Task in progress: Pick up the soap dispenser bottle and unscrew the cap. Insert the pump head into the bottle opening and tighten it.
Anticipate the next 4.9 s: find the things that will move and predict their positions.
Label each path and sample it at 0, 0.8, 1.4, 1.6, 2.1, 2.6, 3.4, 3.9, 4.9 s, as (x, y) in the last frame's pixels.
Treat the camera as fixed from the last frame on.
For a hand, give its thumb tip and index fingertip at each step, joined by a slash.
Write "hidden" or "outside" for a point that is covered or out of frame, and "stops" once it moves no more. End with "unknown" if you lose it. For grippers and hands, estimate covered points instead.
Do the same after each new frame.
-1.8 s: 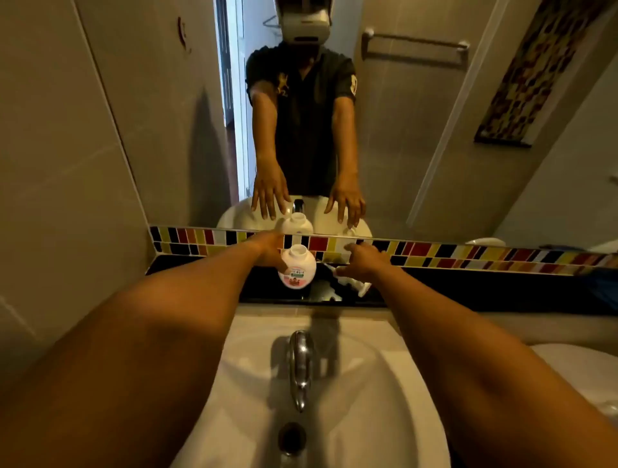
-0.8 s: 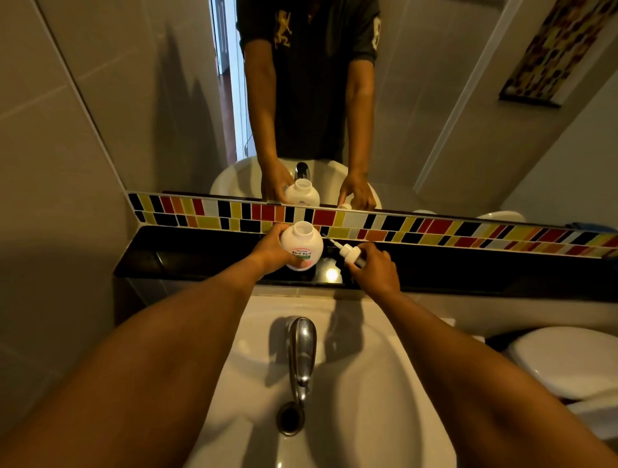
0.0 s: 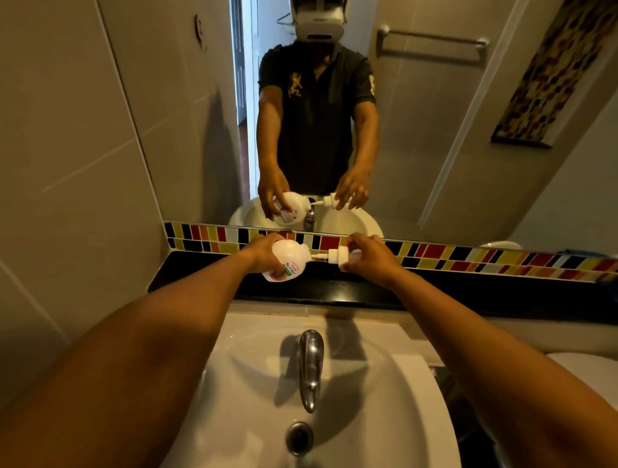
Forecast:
white soap bottle with pink label: (287, 261) (300, 267) (304, 257) (306, 258) (310, 256) (311, 256) (310, 255) (309, 256) (322, 256)
white pump head: (343, 256) (332, 250) (339, 233) (341, 234) (344, 228) (346, 228) (345, 226) (343, 226) (354, 221)
left hand: (283, 276)/(283, 243) (296, 280)/(299, 254) (302, 269)/(304, 245) (303, 270)/(306, 247) (310, 267)/(311, 244) (312, 267)/(312, 245) (312, 265)/(311, 243) (311, 266)/(310, 245) (322, 261)/(321, 248)
right hand: (339, 268)/(343, 245) (327, 270)/(316, 238) (328, 245)/(335, 226) (325, 238)/(341, 223) (330, 237)/(333, 233) (331, 238)/(332, 236) (330, 240)/(330, 237) (330, 239)/(330, 239) (336, 229)/(337, 236)

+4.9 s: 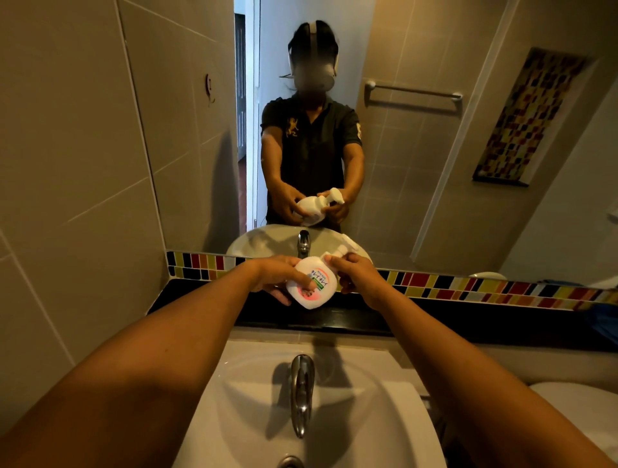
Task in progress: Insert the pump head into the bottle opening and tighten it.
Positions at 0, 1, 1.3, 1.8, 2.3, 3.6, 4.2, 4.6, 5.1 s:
white soap bottle with pink label: (313, 282) (325, 284) (318, 281) (310, 294) (310, 294) (315, 298) (316, 297) (317, 298) (314, 292)
white pump head: (341, 250) (356, 253) (344, 248) (336, 268) (336, 270) (337, 264) (336, 262) (335, 263) (330, 259)
left hand: (313, 286)/(312, 275) (328, 290)/(322, 266) (319, 286)/(315, 269) (309, 300)/(308, 281) (310, 302)/(307, 280) (311, 302)/(312, 288) (315, 302)/(313, 288) (315, 302)/(314, 287) (314, 299)/(312, 283)
right hand: (325, 257)/(326, 264) (331, 253)/(337, 253) (338, 247)/(334, 260) (345, 251)/(343, 264) (342, 251)/(342, 267) (347, 254)/(337, 258) (343, 252)/(338, 259) (342, 250)/(336, 257) (337, 287)/(334, 275)

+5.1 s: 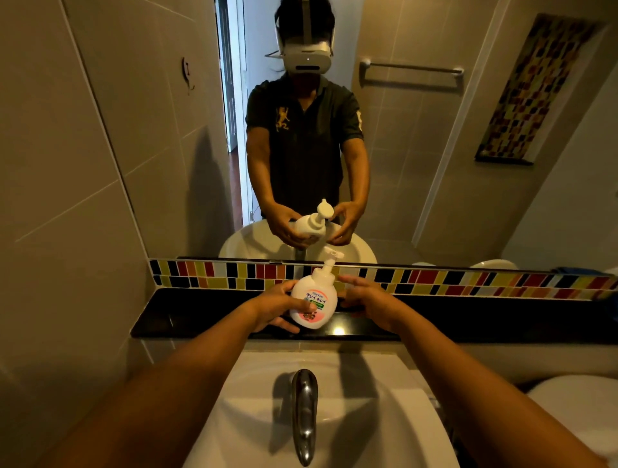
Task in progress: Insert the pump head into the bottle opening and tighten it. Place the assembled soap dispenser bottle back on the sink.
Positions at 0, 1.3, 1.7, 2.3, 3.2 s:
white pump head: (329, 262) (315, 268) stops
left hand: (314, 310)/(311, 290) (303, 307)/(295, 284) (304, 305)/(295, 283) (297, 310)/(286, 285) (280, 320)/(273, 298)
right hand: (339, 294)/(335, 280) (317, 305)/(318, 284) (317, 303)/(318, 283) (323, 313)/(328, 288) (330, 321)/(335, 302)

